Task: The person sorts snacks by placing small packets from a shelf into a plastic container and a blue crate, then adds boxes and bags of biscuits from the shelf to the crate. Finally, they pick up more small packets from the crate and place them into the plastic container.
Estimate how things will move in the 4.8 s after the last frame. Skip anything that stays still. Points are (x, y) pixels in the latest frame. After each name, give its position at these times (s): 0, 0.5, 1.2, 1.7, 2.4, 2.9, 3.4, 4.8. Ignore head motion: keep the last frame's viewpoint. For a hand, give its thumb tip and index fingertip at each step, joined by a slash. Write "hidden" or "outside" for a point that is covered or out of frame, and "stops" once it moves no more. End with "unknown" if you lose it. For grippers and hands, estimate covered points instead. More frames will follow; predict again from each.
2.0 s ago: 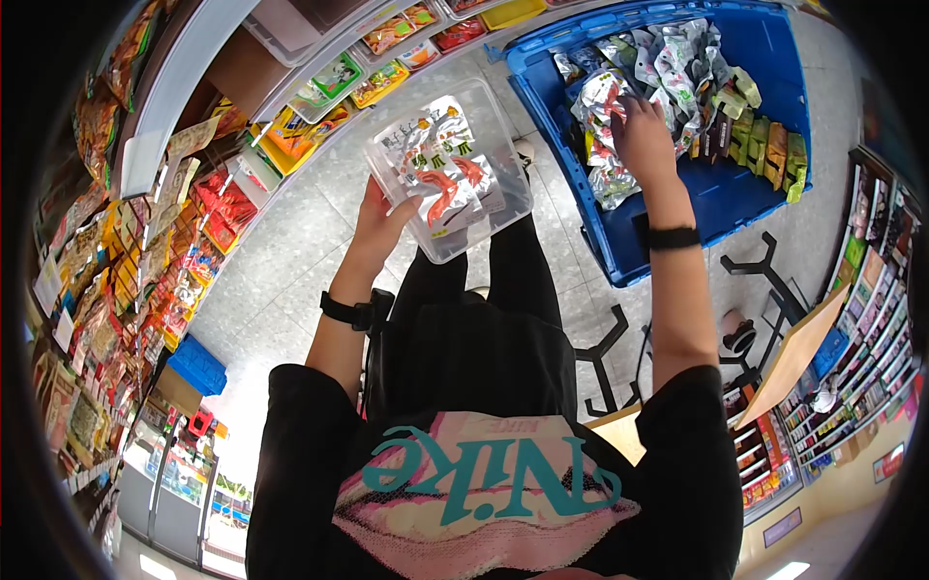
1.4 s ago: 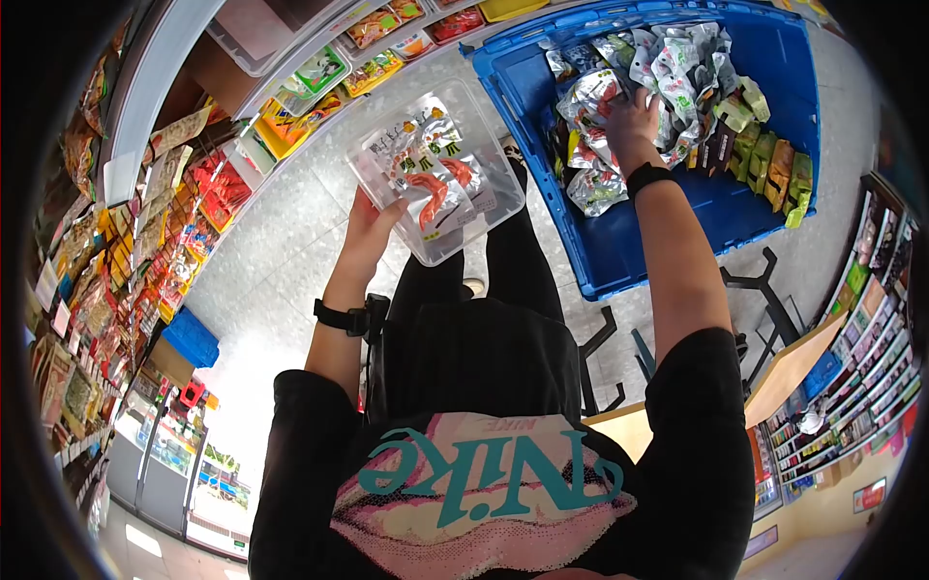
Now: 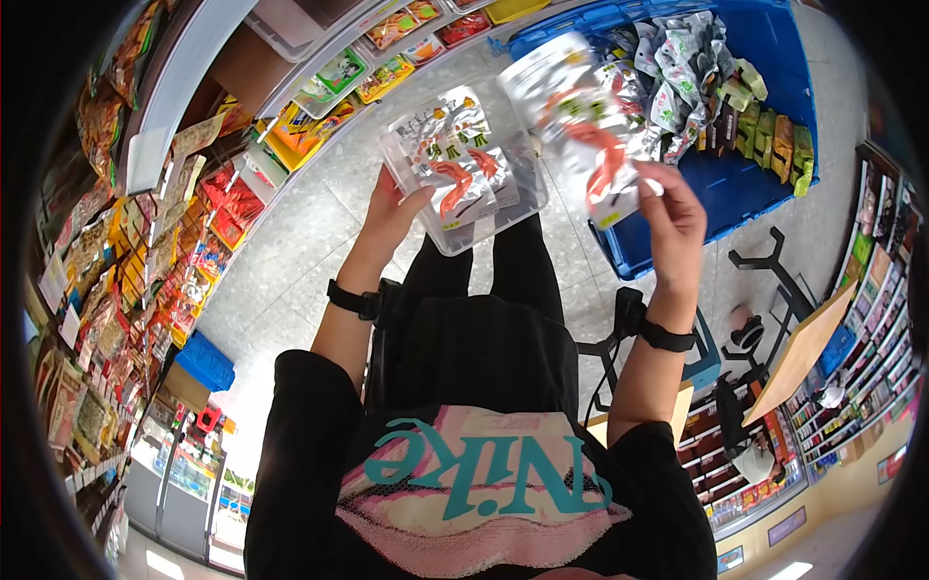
clear plastic container: (462, 162) (462, 173) (450, 160) (461, 158) (476, 159) (461, 167) (450, 180) (467, 158)
silver duck-claw snack packet: (581, 128) (443, 181) (432, 172) (446, 171) (461, 171) (446, 179) (428, 196) (450, 177)
silver duck-claw snack packet: hidden (610, 92) (610, 92) (611, 91) (614, 100) (617, 119) (460, 175) (496, 155)
left hand: (429, 186)/(412, 153) (432, 199)/(419, 154) (416, 188)/(402, 151) (429, 182)/(412, 156) (446, 188)/(427, 155) (431, 194)/(414, 158) (423, 207)/(402, 161) (434, 187)/(418, 153)
right hand: (647, 185)/(642, 166) (483, 234)/(474, 208) (588, 103)/(581, 80) (613, 133)/(623, 98) (624, 136)/(622, 111) (643, 137)/(645, 131) (524, 181)/(491, 172) (616, 165)/(639, 147)

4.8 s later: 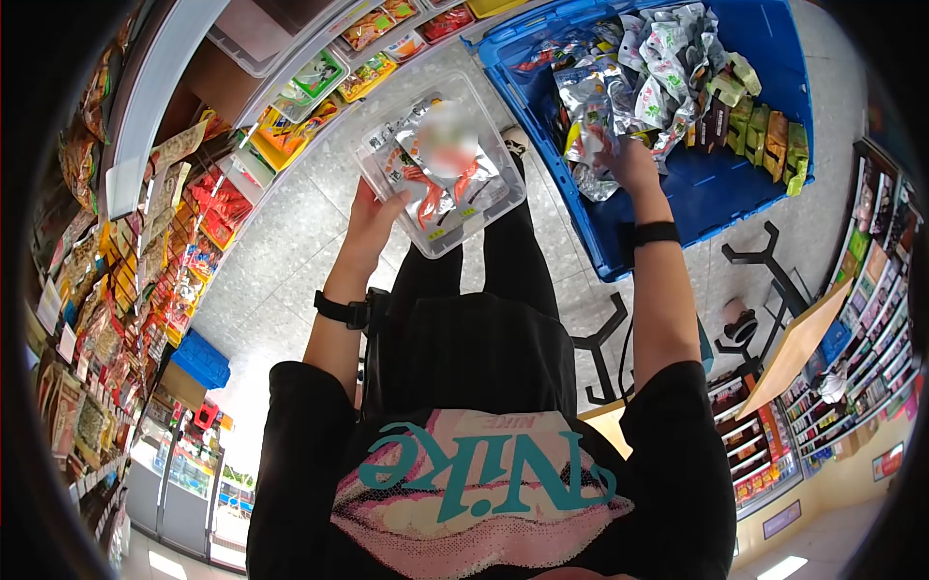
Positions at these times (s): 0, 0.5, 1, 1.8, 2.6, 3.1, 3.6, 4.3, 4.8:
clear plastic container: (440, 162) (444, 164) (440, 170) (446, 164) (448, 166) (442, 186) (436, 188) (408, 165) (403, 166)
silver duck-claw snack packet: (422, 183) (427, 183) (425, 193) (429, 182) (433, 184) (418, 203) (417, 200) (385, 182) (382, 183)
silver duck-claw snack packet: (592, 128) (485, 175) (451, 162) (463, 154) (465, 156) hidden hidden hidden hidden
silver snack packet with yellow strip: hidden (590, 143) (590, 143) (593, 141) (577, 144) (456, 199) (453, 182) (430, 160) (427, 163)
left hand: (406, 194)/(391, 158) (416, 189)/(402, 155) (411, 205)/(390, 155) (417, 195)/(395, 155) (418, 196)/(398, 155) (413, 215)/(395, 167) (409, 215)/(393, 167) (373, 195)/(365, 156) (364, 198)/(356, 165)
right hand: (599, 162)/(624, 144) (500, 214)/(511, 192) (452, 200)/(454, 165) (597, 165)/(611, 128) (564, 164)/(592, 91) (489, 200)/(436, 182) (450, 238)/(443, 186) (475, 194)/(501, 169) (474, 190)/(470, 189)

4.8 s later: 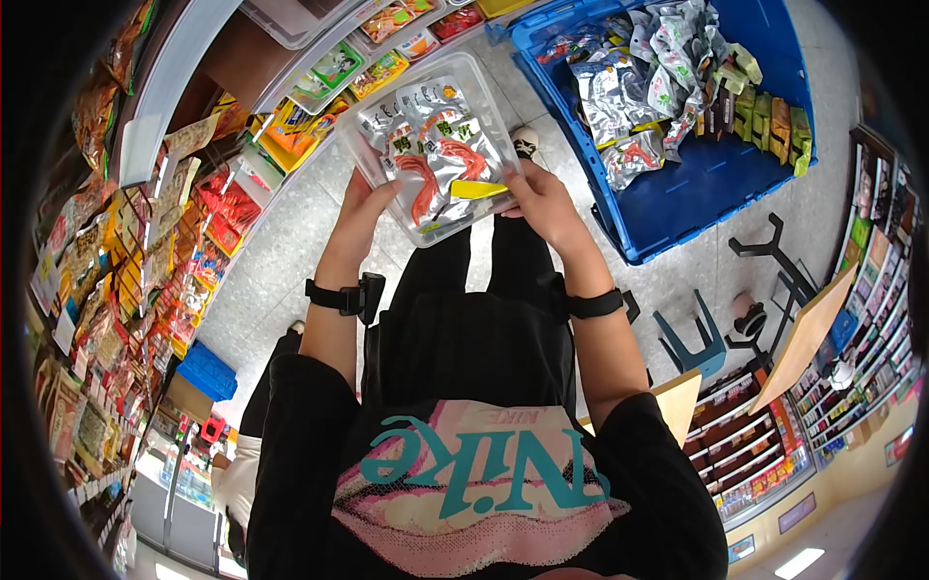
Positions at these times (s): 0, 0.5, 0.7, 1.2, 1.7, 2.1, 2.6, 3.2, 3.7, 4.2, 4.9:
silver duck-claw snack packet: (411, 165) (404, 159) (404, 145) (406, 147) (404, 154) (408, 154) (410, 152) (413, 148) (401, 146) (417, 146) (408, 144)
silver snack packet with yellow strip: (456, 146) (446, 143) (451, 137) (445, 138) (441, 142) (442, 138) (444, 139) (448, 134) (440, 131) (462, 130) (451, 126)
left hand: (393, 179)/(381, 149) (395, 185)/(393, 168) (411, 191)/(409, 178) (410, 186)/(416, 186) (405, 194)/(413, 192) (410, 195)/(416, 192) (414, 196)/(417, 191) (413, 196)/(417, 188) (408, 196)/(415, 187) (420, 198)/(428, 190) (414, 194)/(423, 187)
right hand: (506, 170)/(498, 172) (503, 172)/(498, 163) (499, 172)/(499, 172) (487, 170)/(486, 177) (480, 169)/(483, 178) (465, 171)/(479, 167) (468, 168)/(476, 159) (470, 167)/(483, 154) (606, 136)/(608, 108) (596, 126)/(623, 95) (604, 130)/(633, 110)

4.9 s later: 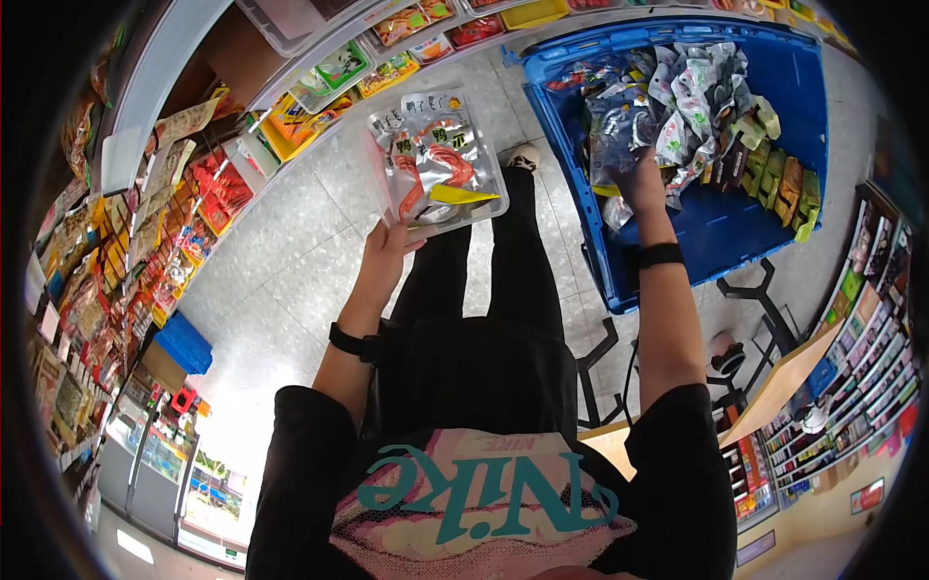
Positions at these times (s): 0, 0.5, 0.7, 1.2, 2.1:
silver duck-claw snack packet: (402, 164) (404, 156) (405, 155) (411, 152) (418, 154)
silver-backed snack packet with yellow edge: (617, 142) (679, 162) (680, 176) (692, 175) (694, 120)
right hand: (607, 168)/(641, 151) (678, 193)/(681, 193) (676, 208)/(681, 205) (675, 217)/(676, 187) (577, 156)/(596, 136)

